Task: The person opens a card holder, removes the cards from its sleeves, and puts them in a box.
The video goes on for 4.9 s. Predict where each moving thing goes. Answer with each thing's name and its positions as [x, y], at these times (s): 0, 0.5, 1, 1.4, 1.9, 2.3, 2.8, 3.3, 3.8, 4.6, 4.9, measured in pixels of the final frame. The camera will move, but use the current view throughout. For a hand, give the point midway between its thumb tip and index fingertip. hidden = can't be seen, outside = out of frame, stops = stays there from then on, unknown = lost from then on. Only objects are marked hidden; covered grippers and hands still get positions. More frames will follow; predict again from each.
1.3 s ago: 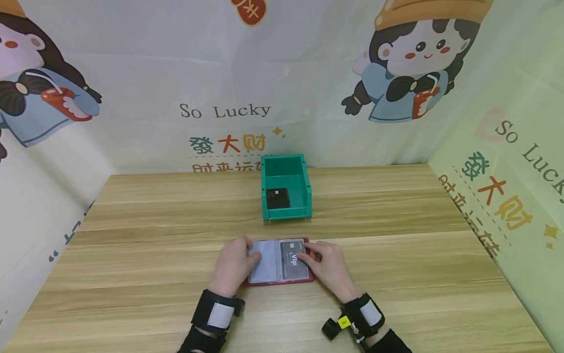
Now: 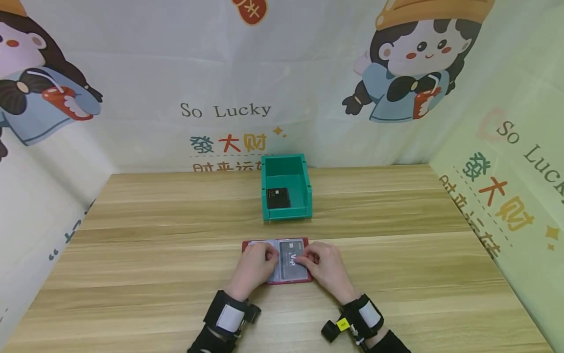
black VIP card: [293, 261] [293, 261] [293, 261] [293, 261] [293, 261] [293, 261] [293, 261] [292, 259] [290, 259] [272, 258] [271, 256]
left hand: [271, 251] [271, 249] [270, 251] [270, 250] [270, 247] [270, 247] [270, 248] [273, 250] [272, 250] [257, 248] [254, 246]

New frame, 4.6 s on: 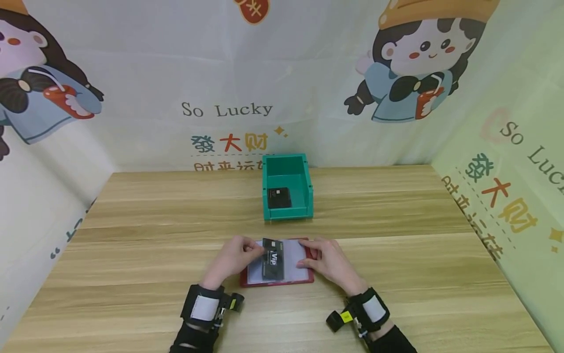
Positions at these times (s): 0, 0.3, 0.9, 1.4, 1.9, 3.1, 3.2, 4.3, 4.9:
black VIP card: [273, 259] [272, 256] [289, 254] [293, 254] [294, 253] [280, 192] [279, 193] [278, 196] [277, 198]
left hand: [257, 248] [255, 246] [271, 244] [274, 246] stops
right hand: [291, 247] [290, 247] [291, 248] [292, 249] [294, 247] [281, 190] stops

